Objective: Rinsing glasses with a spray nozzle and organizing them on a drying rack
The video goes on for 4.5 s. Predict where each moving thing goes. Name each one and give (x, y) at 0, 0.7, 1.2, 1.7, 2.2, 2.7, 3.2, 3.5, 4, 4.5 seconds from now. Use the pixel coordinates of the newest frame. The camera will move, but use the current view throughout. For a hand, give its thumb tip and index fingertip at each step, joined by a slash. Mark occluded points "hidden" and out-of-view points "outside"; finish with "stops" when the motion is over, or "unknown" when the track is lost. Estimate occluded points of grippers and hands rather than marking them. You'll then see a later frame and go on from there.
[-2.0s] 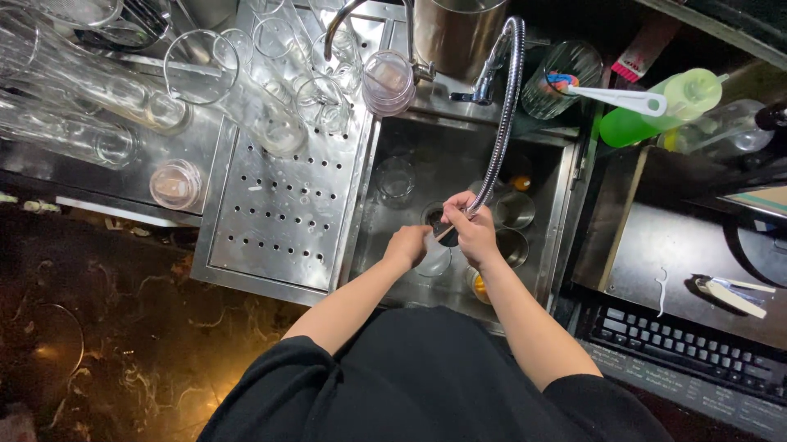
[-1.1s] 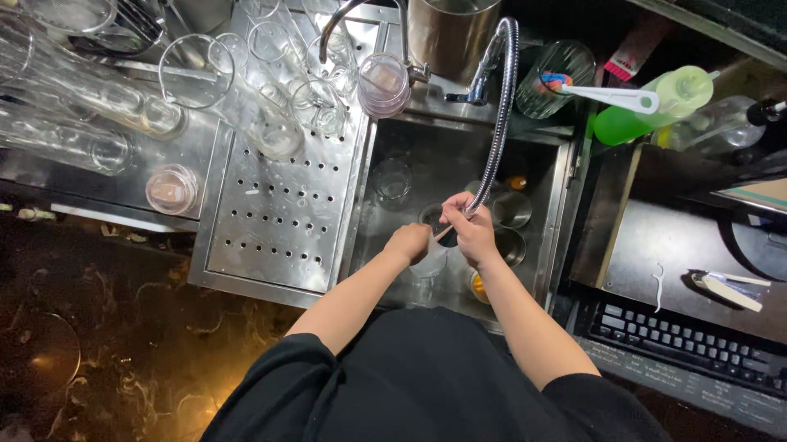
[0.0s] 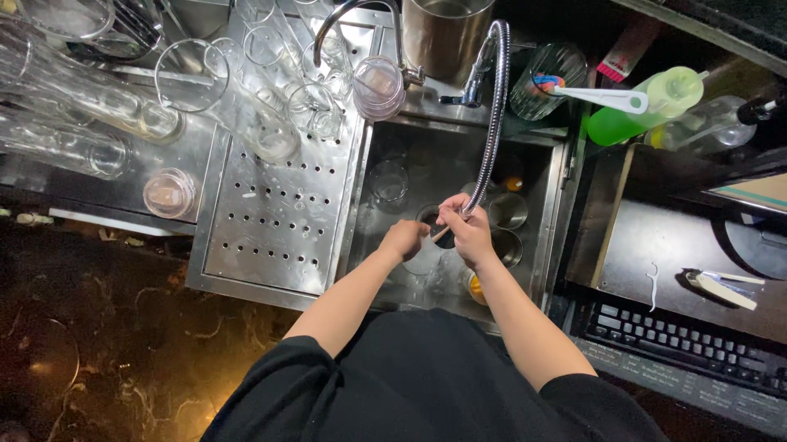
tall clear glass carafe: (424, 264) (425, 262) (428, 262) (429, 264) (428, 264) (428, 264) (432, 260) (431, 253) stops
left hand: (419, 239)/(424, 233) (405, 255)/(418, 242) (415, 260)/(422, 241) (421, 246)/(430, 243) (415, 248)/(428, 236) (429, 264)/(425, 270) (423, 259)/(419, 267) (421, 250)/(420, 255) (436, 261)/(427, 253) (434, 278)/(419, 265)
right hand: (440, 207)/(440, 205) (433, 208)/(433, 207) (437, 210)/(438, 208) (439, 208)/(437, 205) (434, 208)/(431, 206) (436, 205)/(434, 204) (438, 205)/(436, 204) (440, 207)/(442, 196) (356, 323)/(342, 284) (322, 371)/(315, 368)

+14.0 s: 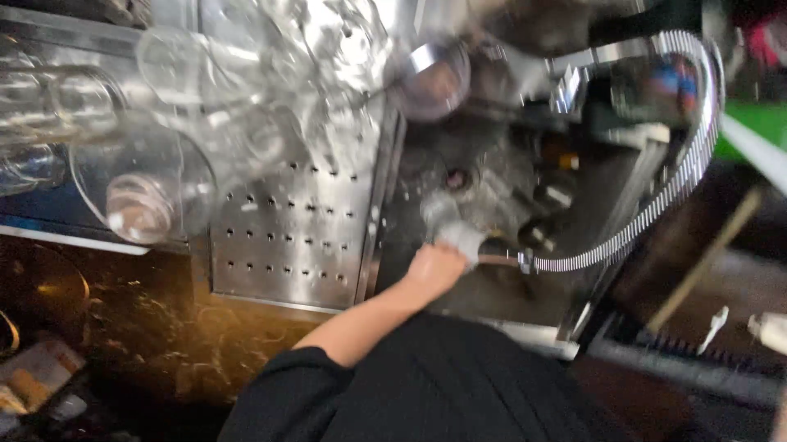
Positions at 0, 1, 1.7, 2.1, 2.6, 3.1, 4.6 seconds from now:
spray nozzle on flexible metal hose: (502, 255) (557, 255) (550, 260) (546, 260) (533, 233) (487, 230) (474, 241)
tall clear glass carafe: (455, 239) (451, 269) (454, 263) (469, 269) (473, 265) (441, 257) (443, 256)
left hand: (452, 261)/(451, 265) (481, 227)/(473, 222) (478, 206)/(474, 209) (491, 215)/(485, 214) (479, 257)/(470, 263) (439, 248)/(441, 245) (443, 265)/(441, 266)
right hand: (685, 266)/outside (601, 246)/(593, 242) (595, 248)/(588, 244) (575, 251)/(575, 241) (607, 246)/(597, 254) (527, 238)/(513, 244) (559, 271)/(549, 231)

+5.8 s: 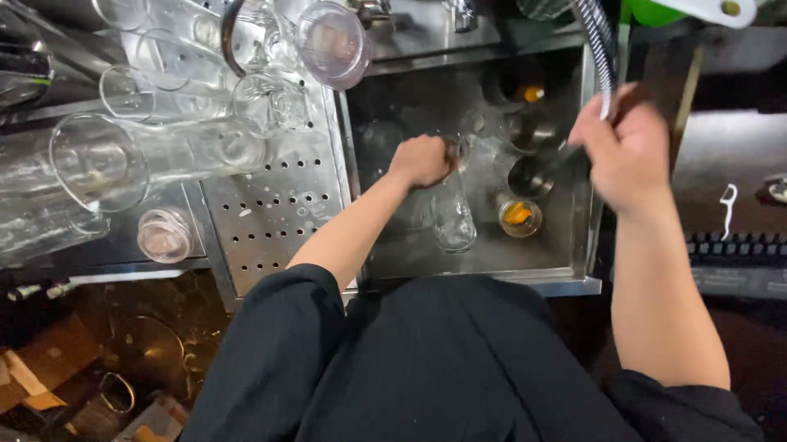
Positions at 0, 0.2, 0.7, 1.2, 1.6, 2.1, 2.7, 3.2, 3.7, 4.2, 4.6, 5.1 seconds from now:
spray nozzle on flexible metal hose: (563, 157) (574, 142) stops
tall clear glass carafe: (451, 206) (467, 196) (498, 221) (521, 235) (533, 235) (538, 226) (527, 248) (547, 262) (387, 265) (106, 359) (54, 324) (61, 256)
small pinkish clear jar: (164, 236) (164, 236) (164, 236) (164, 236) (164, 236) (164, 236) (164, 236) (164, 236) (164, 236) (164, 236) (174, 239) (229, 223)
left hand: (450, 160)/(444, 163) (470, 140)/(458, 151) (474, 132)/(469, 147) (473, 146)/(473, 161) (474, 146)/(474, 161) (455, 148)/(461, 167) (458, 175)/(455, 193) (447, 210)/(453, 228) (300, 386)/(308, 392) outside outside outside
right hand: (572, 125)/(573, 134) (603, 163)/(619, 157) (585, 256)/(544, 235) (590, 278)/(567, 250) (628, 258)/(529, 213) (529, 177)/(487, 180) (495, 363)/(592, 263) (506, 421)/(636, 400) (428, 316)/(454, 248) (276, 274)/(239, 240) (170, 251)/(140, 231) (239, 258)/(195, 216)

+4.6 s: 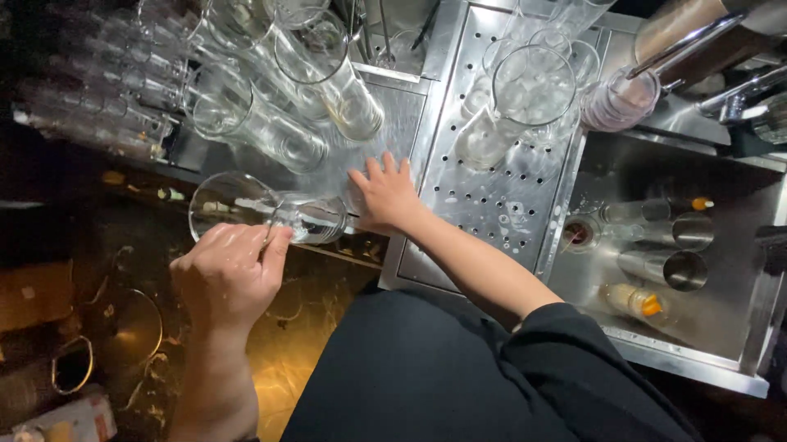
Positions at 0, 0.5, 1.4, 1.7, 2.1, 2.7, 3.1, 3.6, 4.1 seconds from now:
spray nozzle on flexible metal hose: (772, 246) (772, 246) (772, 246) (772, 246) (772, 246) (772, 246) (772, 246) (656, 256) (611, 258)
tall clear glass carafe: (273, 216) (312, 163) (316, 153) stops
tall clear glass carafe: (509, 115) (509, 115) (509, 115) (509, 115) (509, 115) (504, 189) (656, 285) (580, 255) (566, 261)
small pinkish clear jar: (373, 196) (436, 200) (516, 220) (531, 170) stops
left hand: (283, 222)/(268, 250) (321, 153)/(305, 184) (341, 159)/(322, 153) (345, 189)/(342, 177) (504, 167)/(529, 129) (537, 206)/(525, 233) (703, 294)/(668, 317) (581, 265)/(581, 265) (579, 265)/(570, 266)
right hand: (362, 206)/(353, 177) (423, 236)/(415, 182) (500, 241)/(512, 195) (514, 196)/(537, 150) (507, 226)/(538, 194) (668, 265)/(703, 240) outside (731, 266)/(749, 230) (704, 144)/(756, 97)

